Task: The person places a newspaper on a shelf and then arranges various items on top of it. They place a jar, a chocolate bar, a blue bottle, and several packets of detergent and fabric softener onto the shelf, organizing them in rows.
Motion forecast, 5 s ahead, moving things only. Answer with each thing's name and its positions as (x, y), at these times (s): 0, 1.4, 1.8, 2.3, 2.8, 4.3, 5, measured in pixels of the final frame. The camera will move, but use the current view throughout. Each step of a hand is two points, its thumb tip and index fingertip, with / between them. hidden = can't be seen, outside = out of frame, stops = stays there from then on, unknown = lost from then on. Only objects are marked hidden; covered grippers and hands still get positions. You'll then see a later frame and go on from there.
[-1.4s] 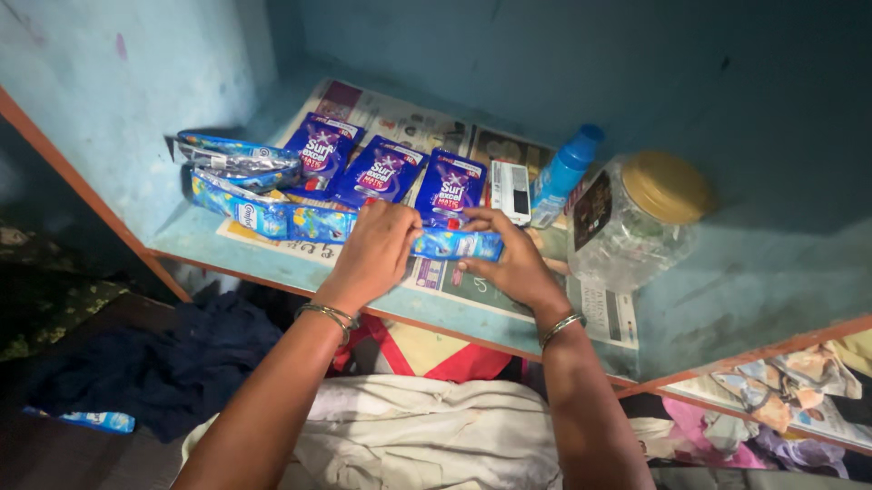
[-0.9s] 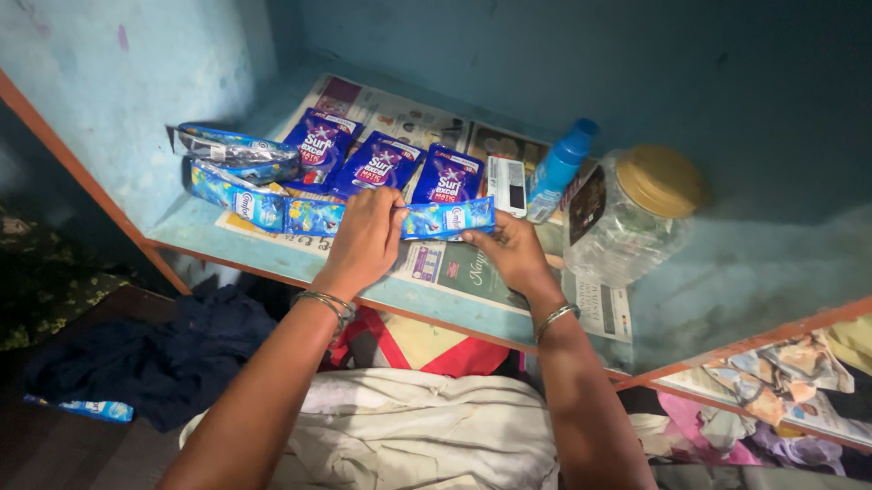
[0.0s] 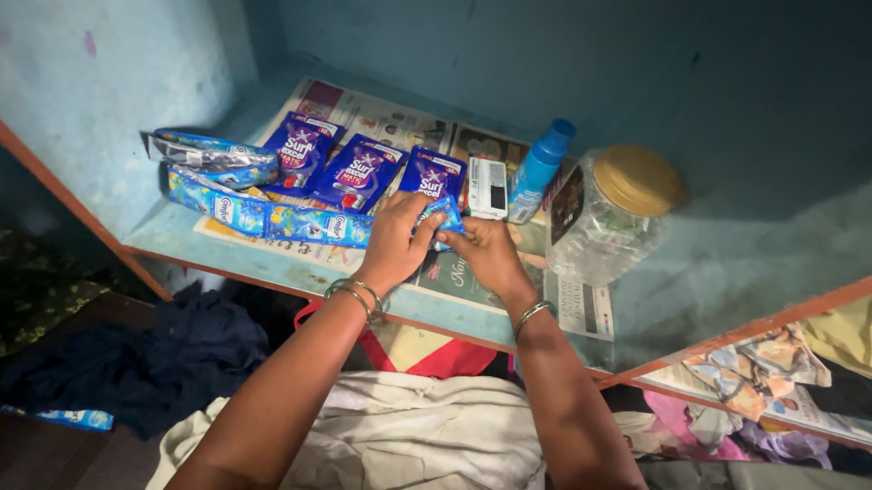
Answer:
strip of blue Comfort sachets: (272, 220) (280, 217) (288, 218) (295, 222) (299, 228) (307, 228) (300, 234)
left hand: (438, 213)/(430, 205) (428, 244)/(429, 211) (430, 240)/(424, 195) (414, 239)/(412, 195) (400, 236)/(396, 197) (420, 237)/(423, 226) (402, 211)/(401, 208)
right hand: (443, 237)/(441, 238) (452, 241)/(451, 227) (467, 222)/(467, 214) (475, 217)/(477, 211) (490, 208)/(491, 205) (436, 237)/(445, 229) (462, 221)/(466, 220)

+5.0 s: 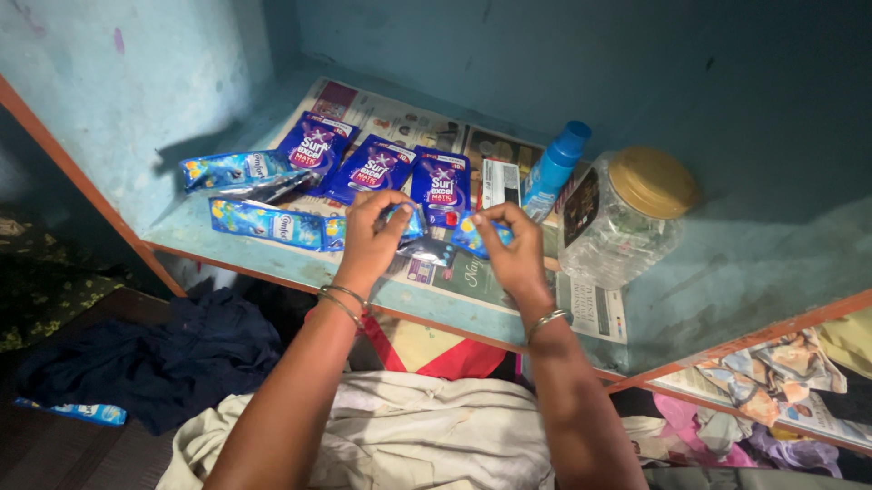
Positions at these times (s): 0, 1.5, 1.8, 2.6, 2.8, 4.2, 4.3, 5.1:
single blue Comfort sachet: (477, 235) (484, 293) stops
left hand: (415, 209)/(414, 206) (420, 235)/(437, 214) (424, 234)/(438, 197) (411, 214)/(407, 194) (402, 211)/(397, 197) (412, 227)/(415, 210) (422, 228)/(419, 213) (424, 230)/(430, 214)
right hand: (474, 220)/(478, 219) (444, 242)/(445, 235) (438, 245)/(441, 236) (471, 215)/(471, 200) (447, 236)/(460, 194) (446, 235)/(448, 225) (452, 232)/(452, 228) (457, 226)/(456, 220)

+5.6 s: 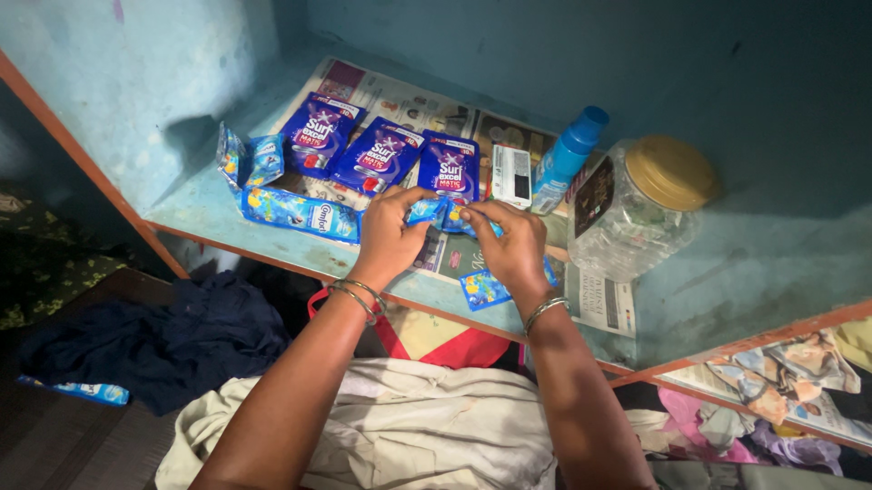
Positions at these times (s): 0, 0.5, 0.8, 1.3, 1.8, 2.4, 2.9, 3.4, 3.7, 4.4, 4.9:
strip of blue Comfort sachets: (313, 216) (310, 215) (308, 216) (308, 214) (307, 214) (308, 215) (312, 217) (311, 209) (295, 212) (303, 197) (318, 192)
single blue Comfort sachet: (493, 286) (493, 286) (493, 286) (493, 286) (493, 286) (514, 265) (533, 271) stops
single blue Comfort sachet: (470, 222) (487, 208) (502, 200) (462, 232) stops
left hand: (429, 215)/(435, 198) (419, 196)/(419, 182) (415, 191)/(414, 181) (421, 198)/(416, 185) (413, 204)/(405, 183) (415, 202)/(395, 183) (417, 211)/(402, 191) (383, 180)/(377, 177) (344, 177)/(333, 172) (401, 194)/(376, 181) (417, 206)/(385, 178)
right hand: (465, 211)/(468, 208) (488, 198)/(491, 195) (505, 193)/(512, 189) (485, 208)/(485, 196) (502, 230)/(506, 227) (491, 277)/(489, 270) (427, 211)/(425, 196) (429, 210)/(430, 206) (430, 208)/(434, 204) (455, 189)/(458, 186) (483, 181)/(485, 189)

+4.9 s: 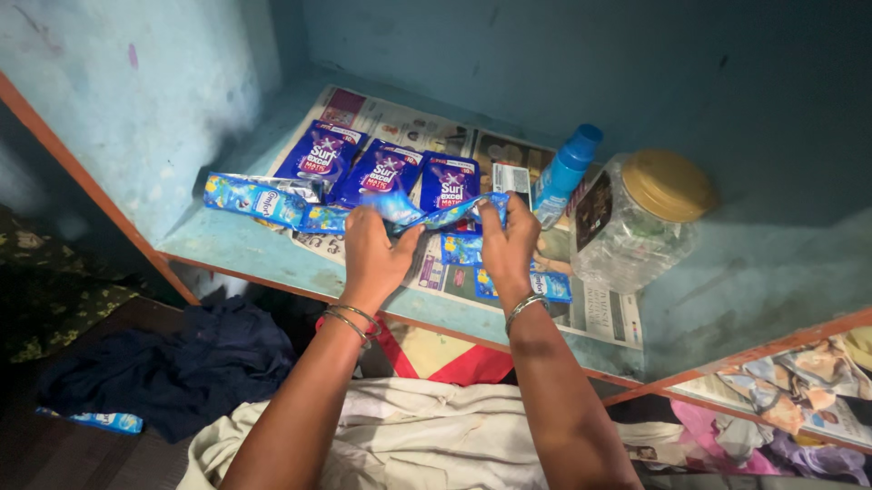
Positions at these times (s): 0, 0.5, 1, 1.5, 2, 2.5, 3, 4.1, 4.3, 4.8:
strip of blue Comfort sachets: (324, 218) (323, 220) (311, 218) (315, 218) (318, 219) (315, 219) (331, 219) (305, 226) stops
purple Surf Excel packet: (379, 174) (379, 174) (379, 174) (379, 174) (379, 174) (379, 174) (383, 184) (350, 178) stops
purple Surf Excel packet: (450, 185) (450, 185) (450, 185) (450, 185) (450, 185) (450, 185) (451, 183) (407, 181) stops
small white bar pack with black label: (511, 184) (511, 184) (511, 184) (511, 184) (511, 184) (505, 188) (502, 187) (450, 185) stops
left hand: (420, 227)/(388, 202) (384, 200)/(388, 205) (353, 197)/(368, 204) (394, 255)/(374, 226) (371, 253)/(361, 238) (378, 251)/(365, 241) (452, 253)/(462, 199) (399, 234)/(391, 194) (400, 235)/(392, 193) (396, 228)/(393, 213)
right hand: (483, 201)/(486, 208) (490, 206)/(485, 207) (494, 206)/(490, 207) (463, 216)/(474, 205) (430, 241)/(427, 233) (487, 209)/(497, 196) (479, 215)/(488, 199) (440, 215)/(443, 200) (440, 217)/(439, 206) (441, 215)/(436, 206)

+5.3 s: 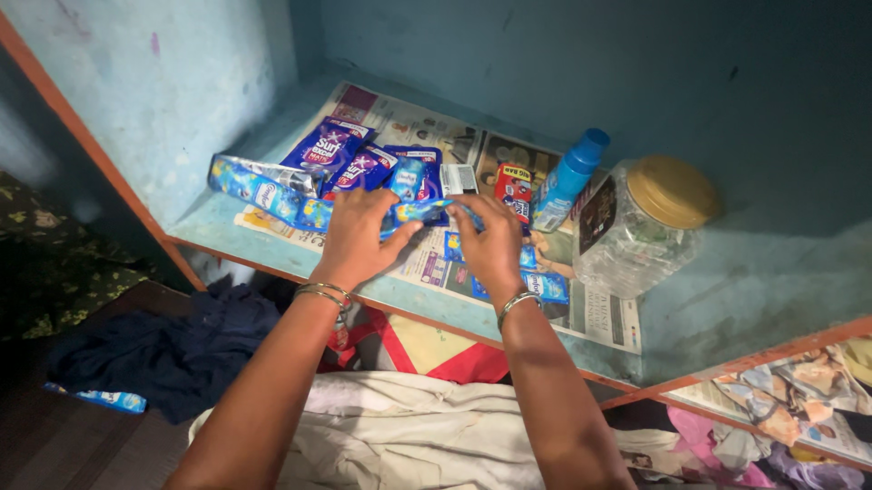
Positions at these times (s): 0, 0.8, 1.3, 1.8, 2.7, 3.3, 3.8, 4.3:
single blue Comfort sachet: hidden (428, 228) (429, 228) (427, 232) (430, 234) (460, 219) (468, 218) (519, 252)
left hand: (416, 225)/(399, 206) (410, 226)/(408, 222) (407, 216)/(407, 216) (407, 216)/(407, 215) (406, 216)/(406, 213) (381, 210)/(387, 202) (383, 217)/(389, 208) (408, 231)/(409, 206)
right hand: (451, 210)/(452, 199) (430, 223)/(430, 217) (435, 216)/(434, 213) (432, 218)/(433, 214) (428, 217)/(431, 215) (457, 204)/(463, 204) (453, 209)/(457, 192) (427, 223)/(433, 217)

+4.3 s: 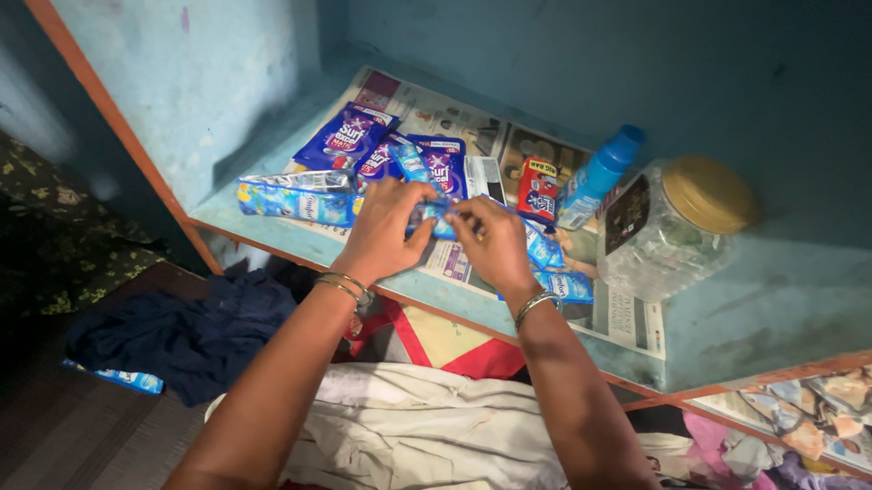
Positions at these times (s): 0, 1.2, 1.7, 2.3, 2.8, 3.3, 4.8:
left hand: (429, 224)/(432, 198) (415, 200)/(419, 186) (405, 185)/(403, 177) (394, 180)/(391, 165) (434, 225)/(440, 205) (440, 209)/(443, 203) (422, 219)/(426, 197)
right hand: (448, 217)/(455, 210) (455, 214)/(460, 194) (462, 223)/(460, 197) (484, 199)/(479, 189) (463, 206)/(467, 202) (471, 204)/(471, 204) (478, 203)/(479, 198)

